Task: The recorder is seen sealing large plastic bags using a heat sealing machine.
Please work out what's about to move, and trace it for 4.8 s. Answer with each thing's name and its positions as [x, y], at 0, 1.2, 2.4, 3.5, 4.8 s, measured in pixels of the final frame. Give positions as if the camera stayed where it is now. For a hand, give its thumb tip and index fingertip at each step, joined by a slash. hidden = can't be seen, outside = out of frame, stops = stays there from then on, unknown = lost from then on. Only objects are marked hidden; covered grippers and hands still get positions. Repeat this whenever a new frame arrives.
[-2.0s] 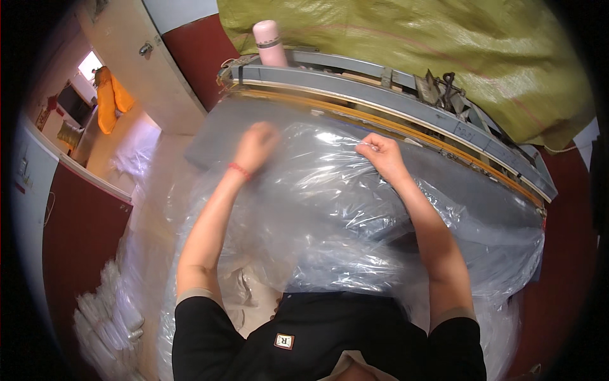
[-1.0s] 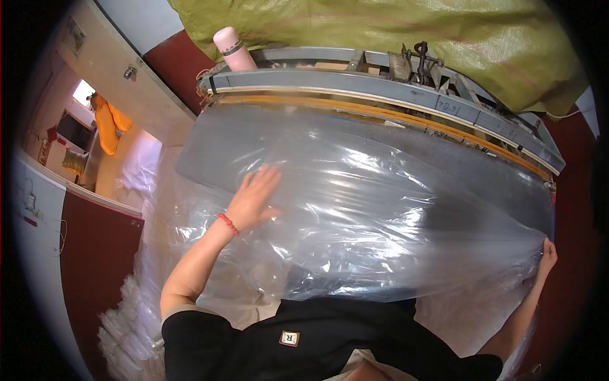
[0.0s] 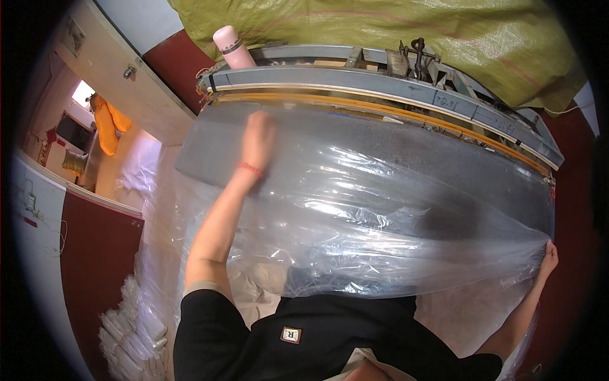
large clear plastic bag film: [362, 214] [398, 195] [395, 207] [339, 202] [448, 233]
left hand: [274, 127]/[271, 120] [246, 99]/[248, 105] [286, 119]/[285, 127] [303, 153]/[304, 138] [414, 154]/[416, 153]
right hand: [550, 242]/[547, 244] [541, 177]/[538, 178] [559, 226]/[560, 227] [402, 121]/[396, 121] [553, 215]/[550, 218]

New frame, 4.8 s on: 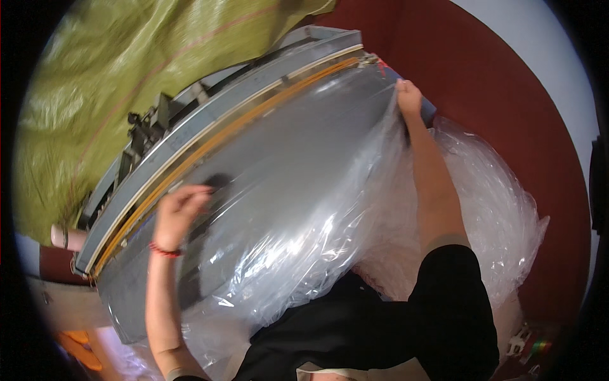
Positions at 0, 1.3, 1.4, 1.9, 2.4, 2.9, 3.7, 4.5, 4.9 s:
large clear plastic bag film: [300, 214] [281, 217] [258, 226] [234, 277] [234, 270] [242, 263] [241, 236] [232, 216] [237, 234]
left hand: [199, 202]/[203, 197] [373, 252]/[380, 240] [345, 275]/[352, 265] [137, 350]/[130, 335] [142, 312]/[130, 301] [145, 281]/[139, 273] [109, 269]/[113, 270] [103, 265]/[105, 265] [105, 269]/[104, 269]
right hand: [399, 81]/[400, 85] [398, 82]/[397, 87] [399, 82]/[398, 83] [402, 77]/[401, 81] [405, 78]/[405, 82] [412, 76]/[408, 81] [383, 62]/[386, 61] [355, 62]/[359, 61] [295, 53]/[301, 49]

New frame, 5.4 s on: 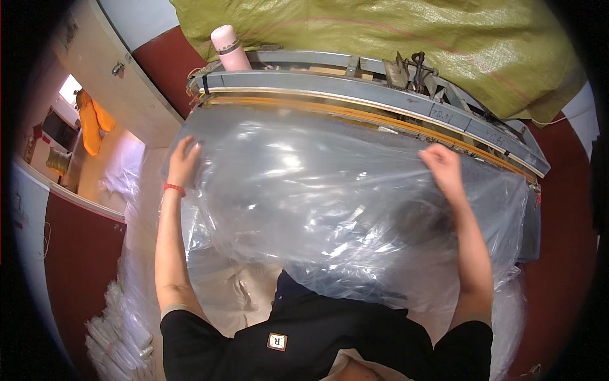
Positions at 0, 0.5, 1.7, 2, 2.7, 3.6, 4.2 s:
large clear plastic bag film: [328, 205] [362, 232] [356, 219] [367, 218] [383, 205] [385, 199] [369, 234]
left hand: [198, 148]/[194, 139] [256, 216]/[265, 213] [250, 171]/[247, 155] [276, 169]/[276, 150] [255, 103]/[256, 107] [246, 134]/[241, 135] [330, 190]/[328, 187]
right hand: [426, 155]/[429, 158] [519, 214]/[520, 220] [519, 214]/[520, 220] [519, 214]/[520, 221] [517, 181]/[516, 183] [516, 173]/[516, 174] [499, 251]/[502, 253]

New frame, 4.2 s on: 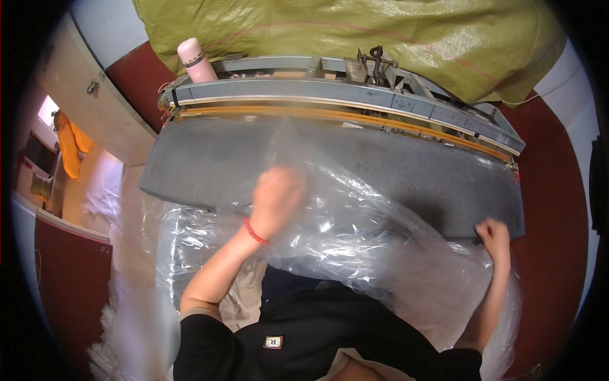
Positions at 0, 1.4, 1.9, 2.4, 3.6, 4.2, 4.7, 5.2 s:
large clear plastic bag film: [343, 229] [292, 196] [281, 193] [275, 197] [219, 250] [141, 286] [217, 268] [258, 204]
left hand: [298, 188]/[295, 185] [181, 141]/[159, 129] [166, 143]/[159, 141] [174, 144]/[165, 137] [133, 301]/[136, 299] [147, 239]/[142, 230] [211, 247]/[207, 234] [117, 297]/[109, 287]
right hand: [480, 232]/[484, 233] [516, 192]/[517, 198] [516, 195]/[519, 200] [516, 194]/[520, 199] [471, 123]/[473, 116] [227, 287]/[195, 237] [423, 65]/[369, 49] [417, 95]/[407, 84]

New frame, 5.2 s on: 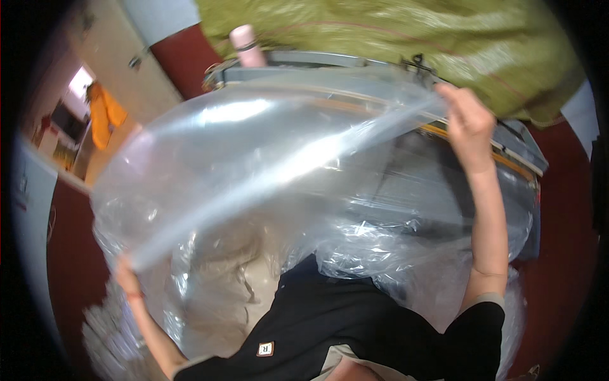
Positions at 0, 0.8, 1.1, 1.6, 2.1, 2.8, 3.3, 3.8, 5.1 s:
large clear plastic bag film: [300, 181] [406, 225] [429, 229] [424, 232] [435, 233] [444, 231] [367, 212] [373, 217] [370, 200]
left hand: [134, 259]/[127, 248] [407, 173]/[425, 140] [451, 172]/[450, 169] [439, 173]/[435, 166] [433, 186]/[431, 184] [366, 177]/[365, 177] [275, 129]/[272, 131] [292, 130]/[288, 128] [258, 100]/[255, 99]
right hand: [451, 100]/[444, 89] [468, 283]/[464, 281] [472, 266]/[469, 262] [466, 200]/[464, 203] [479, 183]/[476, 184] [525, 219]/[528, 222] [531, 220]/[532, 223] [551, 233]/[549, 231] [520, 155]/[525, 156]

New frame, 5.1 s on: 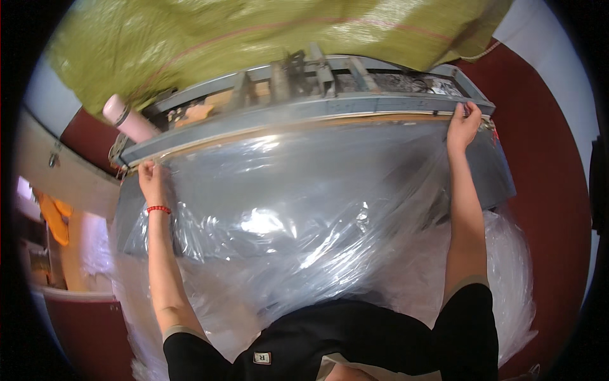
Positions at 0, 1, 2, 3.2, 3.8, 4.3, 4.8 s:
large clear plastic bag film: [309, 214] [283, 243] [272, 252] [289, 243] [317, 210] [320, 201] [321, 217]
left hand: [157, 164]/[154, 164] [180, 230]/[171, 213] [170, 259]/[172, 259] [178, 189]/[173, 188] [146, 160]/[148, 165] [139, 166]/[144, 168] [125, 224]/[121, 222]
right hand: [461, 105]/[468, 104] [480, 161]/[484, 167] [482, 159]/[485, 164] [505, 186]/[504, 191] [465, 115]/[465, 118] [471, 120]/[473, 120] [516, 185]/[526, 188]

